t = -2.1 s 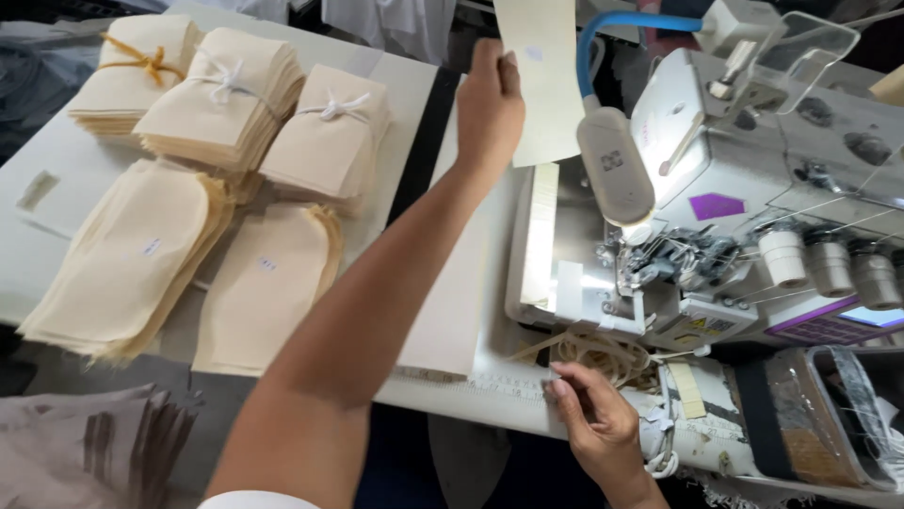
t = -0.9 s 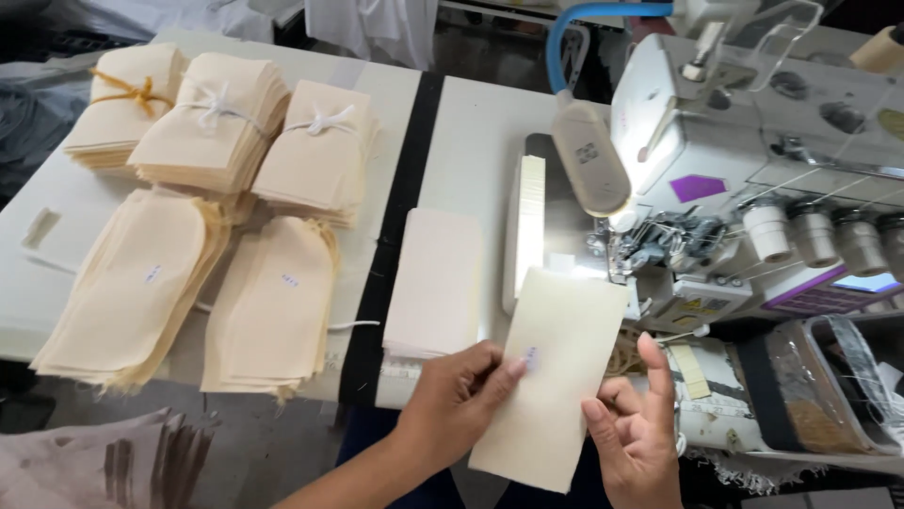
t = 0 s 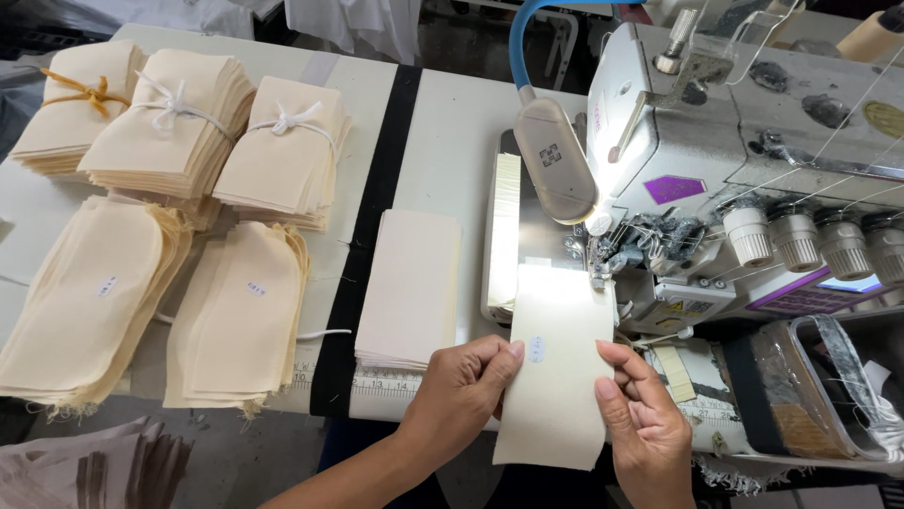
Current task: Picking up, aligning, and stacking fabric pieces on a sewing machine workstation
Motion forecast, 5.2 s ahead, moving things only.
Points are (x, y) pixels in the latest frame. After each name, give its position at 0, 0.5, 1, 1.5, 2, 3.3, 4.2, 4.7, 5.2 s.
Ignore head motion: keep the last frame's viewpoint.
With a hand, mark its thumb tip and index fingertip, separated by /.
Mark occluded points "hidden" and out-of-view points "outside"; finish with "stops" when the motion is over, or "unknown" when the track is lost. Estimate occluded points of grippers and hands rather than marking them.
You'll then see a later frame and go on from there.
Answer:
cream fabric piece: (559, 368) (559, 370) (559, 365) (553, 319) (552, 277) (461, 113) (233, 322) stops
cream fabric piece: (411, 286) (411, 286) (411, 286) (411, 286) (411, 286) (411, 286) (403, 280) (494, 366) (567, 378)
left hand: (520, 348)/(514, 386) (541, 345)/(538, 305) (539, 342)/(535, 300) (536, 352)/(536, 315) (533, 333)/(533, 301) (417, 94)/(415, 90) (360, 322)/(367, 320) (441, 353)/(448, 348) (530, 352)/(534, 321)
right hand: (602, 389)/(604, 348) (587, 411)/(596, 368) (583, 410)/(592, 371) (583, 381)/(591, 343) (582, 359)/(592, 321) (505, 385)/(502, 366) (411, 348)/(412, 346) (519, 403)/(566, 353) (600, 367)/(596, 336)

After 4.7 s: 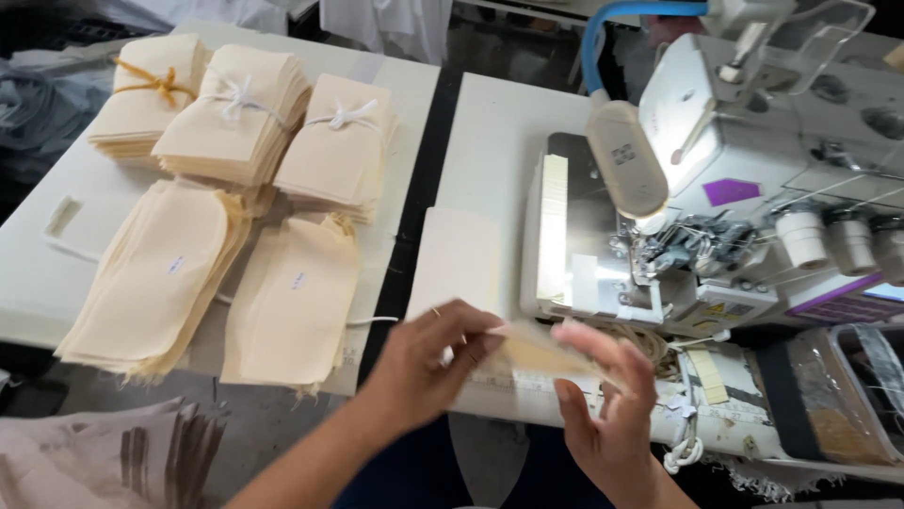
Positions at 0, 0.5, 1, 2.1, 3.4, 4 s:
cream fabric piece: (544, 351) (607, 368) (604, 346) (605, 360) (600, 272) (590, 207)
left hand: (492, 337)/(501, 333) (575, 341)/(579, 312) (572, 321)/(576, 288) (570, 343)/(592, 305) (578, 322)/(592, 295) (577, 162)/(569, 129)
right hand: (565, 388)/(614, 341) (637, 361)/(633, 331) (633, 348)/(630, 314) (619, 403)/(627, 363) (620, 358)/(635, 316) (590, 383)/(582, 359)

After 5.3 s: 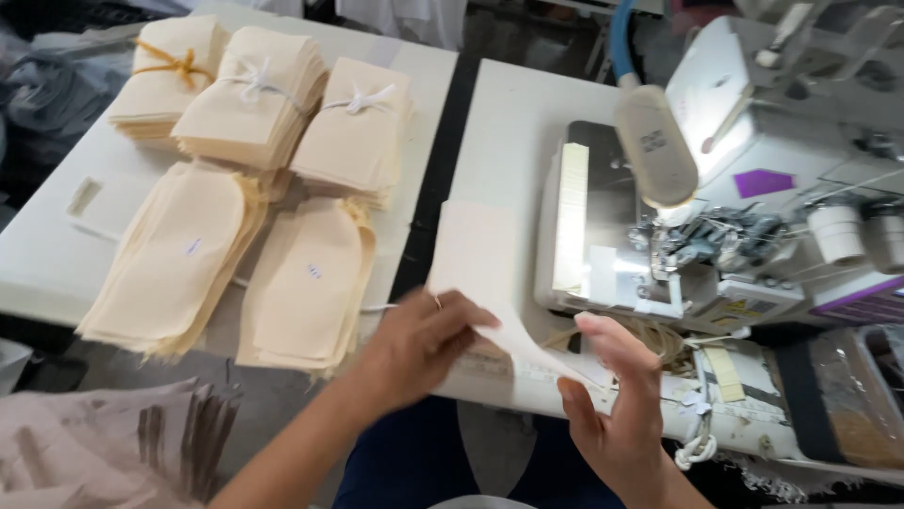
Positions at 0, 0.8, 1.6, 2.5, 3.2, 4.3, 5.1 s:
cream fabric piece: (516, 336) (620, 351) (625, 346) (617, 262) (612, 186) (326, 269) (314, 270)
left hand: (478, 328)/(491, 318) (596, 332)/(596, 284) (615, 346)/(625, 308) (601, 326)/(617, 299) (589, 182)/(583, 165) (304, 246)/(287, 199) (408, 310)/(431, 297)
right hand: (568, 382)/(589, 344) (658, 368)/(663, 331) (636, 389)/(647, 348) (638, 347)/(653, 308) (607, 365)/(603, 344) (481, 356)/(481, 334) (488, 337)/(484, 330)

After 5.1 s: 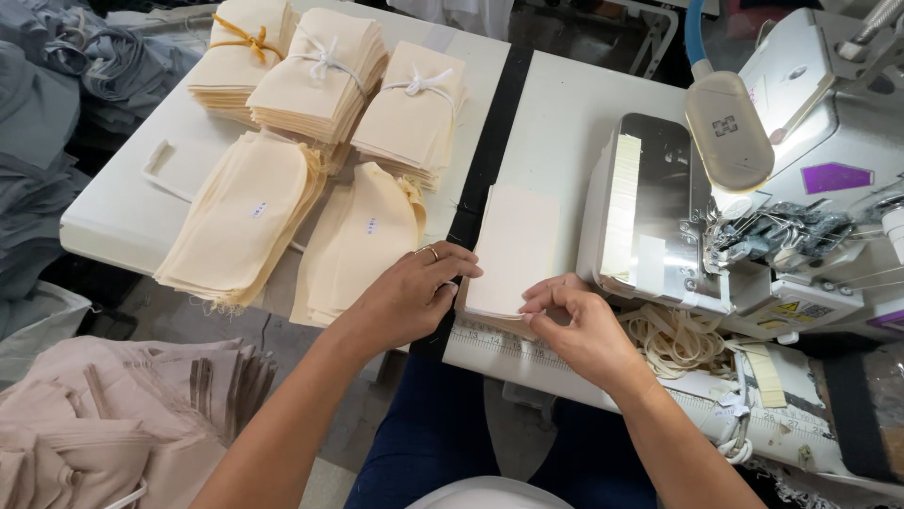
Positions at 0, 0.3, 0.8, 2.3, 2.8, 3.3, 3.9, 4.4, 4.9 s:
cream fabric piece: (514, 252) (518, 249) (518, 259) (674, 363) (677, 353) (675, 349) (675, 347) (683, 329) (682, 276)
left hand: (452, 289)/(476, 279) (458, 289)/(485, 272) (454, 293)/(492, 272) (642, 355)/(641, 298) (641, 345)/(634, 281) (646, 335)/(643, 287) (643, 335)/(650, 290) (656, 341)/(674, 304) (653, 333)/(677, 303)
right hand: (527, 323)/(523, 316) (534, 310)/(529, 308) (531, 313)/(528, 301) (697, 403)/(727, 359) (702, 386)/(699, 355) (678, 403)/(684, 365) (674, 404)/(684, 371) (676, 391)/(686, 356) (685, 356)/(697, 322)

